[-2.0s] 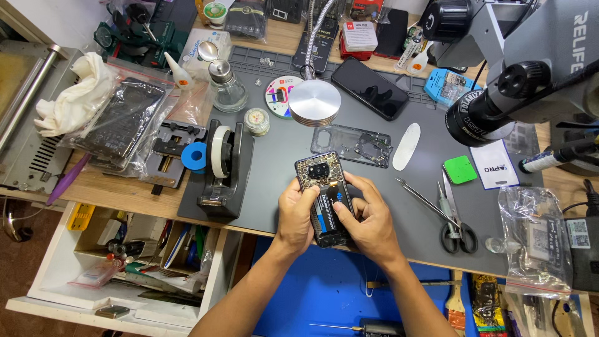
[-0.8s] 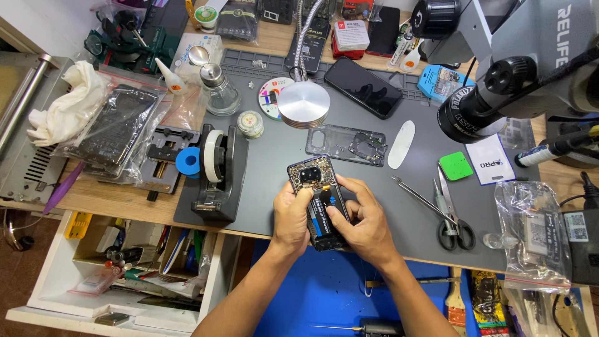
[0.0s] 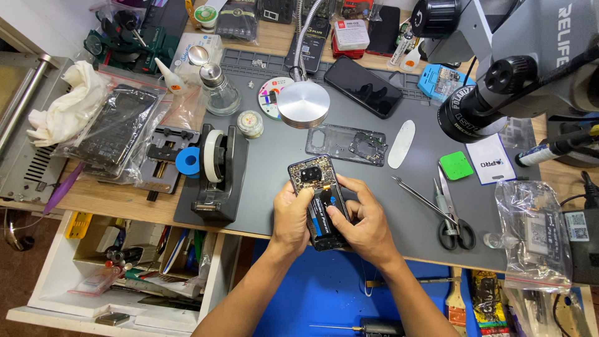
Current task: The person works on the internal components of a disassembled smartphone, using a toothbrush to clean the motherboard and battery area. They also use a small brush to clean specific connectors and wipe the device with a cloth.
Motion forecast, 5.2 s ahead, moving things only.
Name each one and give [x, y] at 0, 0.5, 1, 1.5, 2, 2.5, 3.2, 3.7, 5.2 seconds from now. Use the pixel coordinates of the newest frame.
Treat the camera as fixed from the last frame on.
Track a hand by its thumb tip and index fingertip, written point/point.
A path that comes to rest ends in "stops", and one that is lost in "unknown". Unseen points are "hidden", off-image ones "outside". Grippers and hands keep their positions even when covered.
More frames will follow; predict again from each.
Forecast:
opened smartphone with exposed battery: [320, 202] [320, 202] [320, 196] [318, 197] [316, 198] [316, 198] [316, 199] [317, 198] [345, 190]
left hand: [317, 188]/[316, 178] [317, 189]/[316, 178] [300, 182]/[311, 169] [314, 182]/[311, 175] [311, 184]/[308, 178] [312, 184]/[309, 178] [311, 184]/[307, 178] [312, 184]/[308, 175] [338, 203]/[336, 166]
right hand: [335, 212]/[339, 183] [335, 211]/[339, 181] [337, 201]/[343, 172] [337, 201]/[339, 174] [337, 204]/[338, 176] [338, 204]/[338, 176] [335, 205]/[337, 178] [337, 203]/[338, 176] [349, 232]/[366, 174]

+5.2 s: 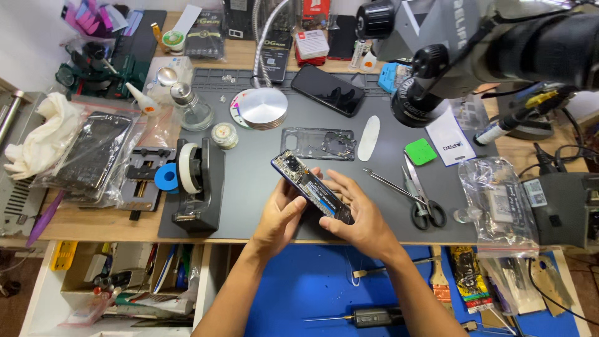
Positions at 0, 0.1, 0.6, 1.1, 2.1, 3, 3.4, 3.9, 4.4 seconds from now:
opened smartphone with exposed battery: [313, 187] [316, 192] [317, 192] [312, 191] [336, 198] [278, 209] [263, 230] [304, 222] [299, 209]
pale green charging cable: hidden hidden hidden hidden hidden hidden [441, 229] [421, 185] [414, 168]
left hand: [306, 199]/[302, 167] [309, 202]/[306, 169] [312, 199]/[309, 171] [304, 198]/[305, 171] [325, 211]/[323, 154] [261, 224]/[269, 173] [247, 241]/[254, 200] [293, 223]/[309, 194] [304, 213]/[292, 178]
right hand: [321, 225]/[330, 170] [324, 231]/[333, 174] [397, 197]/[385, 185] [541, 160]/[536, 142] outside unknown

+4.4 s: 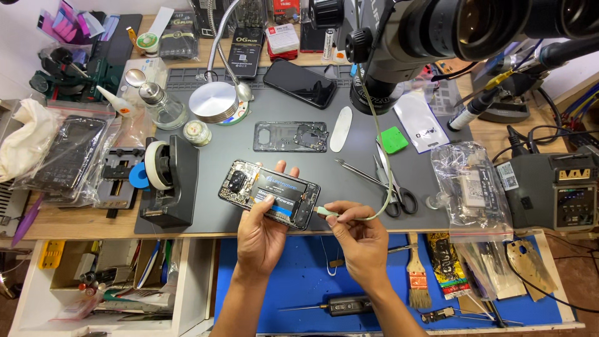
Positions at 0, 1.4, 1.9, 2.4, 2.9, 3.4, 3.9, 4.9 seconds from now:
opened smartphone with exposed battery: [269, 194] [281, 184] [295, 179] [294, 167] [296, 165] [309, 163] [315, 159] [288, 174]
pale green charging cable: [383, 150] [366, 80] [360, 73] [356, 74] [359, 72] [361, 83] [381, 99] [371, 89]
left hand: [272, 198]/[262, 164] [290, 195]/[290, 162] [292, 195]/[281, 165] [301, 179]/[282, 149] [305, 180]/[282, 147] [303, 185]/[285, 154] [302, 185]/[285, 147] [278, 183]/[278, 154]
right hand: [331, 220]/[342, 223] [312, 215]/[323, 168] [337, 200]/[338, 167] [337, 185]/[336, 165] [343, 182]/[336, 169] [355, 182]/[333, 177] [363, 175]/[331, 171] [354, 187]/[341, 173]

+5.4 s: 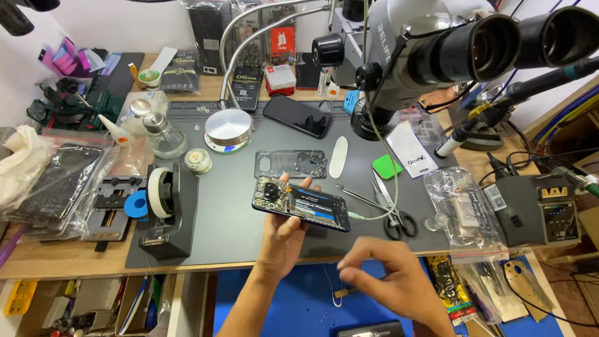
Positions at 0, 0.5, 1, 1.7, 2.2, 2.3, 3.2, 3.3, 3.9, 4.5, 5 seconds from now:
opened smartphone with exposed battery: [301, 203] [305, 207] [305, 209] [307, 205] [312, 205] [312, 205] [306, 205] [303, 203] [291, 200] [282, 204] [279, 203]
pale green charging cable: [377, 131] [377, 131] [377, 131] [377, 131] [377, 131] [377, 131] [377, 131] [377, 131] [378, 138] [375, 141] [373, 149]
left hand: [297, 218]/[286, 175] [305, 227]/[298, 179] [299, 229]/[302, 182] [301, 222]/[289, 176] [309, 221]/[293, 176] [312, 223]/[293, 176] [303, 219]/[286, 176] [294, 215]/[282, 177] [290, 211]/[277, 174] [294, 210]/[282, 176] [299, 213]/[280, 175]
right hand: [338, 269]/[342, 270] [312, 244]/[303, 195] [313, 242]/[302, 197] [314, 237]/[307, 184] [320, 240]/[317, 182] [319, 240]/[317, 182] [314, 235]/[315, 182] [321, 226]/[320, 186] [340, 214]/[343, 209] [329, 220]/[331, 213] [325, 220]/[329, 198]

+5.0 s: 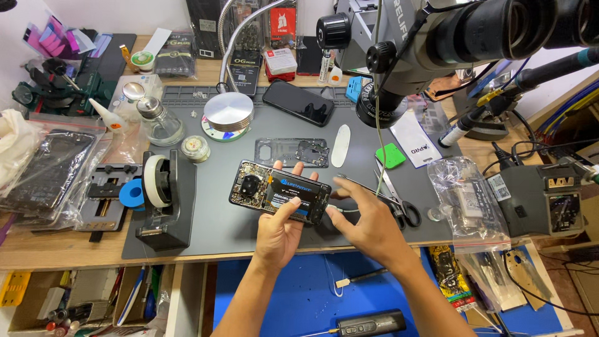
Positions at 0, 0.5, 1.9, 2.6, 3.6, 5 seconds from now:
pale green charging cable: [380, 136] [377, 129] [377, 129] [377, 129] [381, 128] [360, 133]
left hand: [301, 202]/[281, 163] [301, 201]/[283, 163] [308, 202]/[305, 175] [310, 202]/[308, 178] [295, 191]/[273, 158] [284, 193]/[264, 164]
right hand: [327, 209]/[332, 187] [324, 199]/[316, 189] [288, 180]/[278, 164] [287, 180]/[278, 166] [328, 203]/[329, 194] [335, 198]/[329, 193]

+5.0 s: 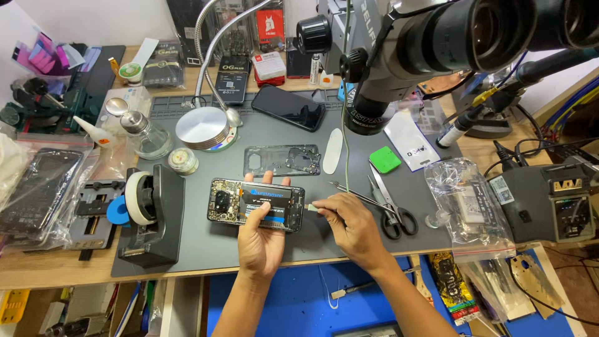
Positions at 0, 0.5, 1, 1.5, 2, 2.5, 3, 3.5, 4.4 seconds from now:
opened smartphone with exposed battery: [256, 204] [257, 204] [256, 204] [256, 204] [256, 205] [256, 206] [260, 207] [258, 208] [275, 206]
pale green charging cable: [345, 140] [346, 144] [344, 143] [344, 133] [346, 118] [347, 119] [348, 120] [340, 139] [337, 132]
left hand: [268, 206]/[250, 175] [271, 207]/[251, 175] [274, 203]/[250, 173] [272, 203]/[249, 173] [271, 204]/[250, 175] [272, 206]/[250, 176] [278, 209]/[254, 177] [275, 209]/[252, 179] [292, 215]/[278, 179]
right hand: [321, 210]/[314, 205] [320, 209]/[313, 209] [315, 213]/[312, 208] [312, 219]/[311, 208] [313, 217]/[312, 210] [312, 218]/[311, 211] [311, 219]/[315, 211] [309, 220]/[311, 213] [301, 235]/[308, 198]

